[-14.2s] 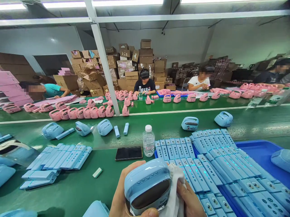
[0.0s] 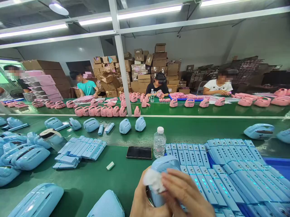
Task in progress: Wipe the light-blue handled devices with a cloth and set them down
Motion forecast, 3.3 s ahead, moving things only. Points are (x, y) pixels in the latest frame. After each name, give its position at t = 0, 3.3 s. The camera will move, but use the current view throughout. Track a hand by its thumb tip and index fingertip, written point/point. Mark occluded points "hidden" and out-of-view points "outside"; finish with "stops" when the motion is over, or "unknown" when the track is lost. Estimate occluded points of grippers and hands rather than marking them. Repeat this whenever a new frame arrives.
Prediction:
white cloth: (154, 180) (188, 184)
light-blue handled device: (164, 178) (162, 197)
left hand: (166, 192)/(158, 172) outside/(155, 176)
right hand: (170, 183)/(166, 175) (174, 203)/(174, 171)

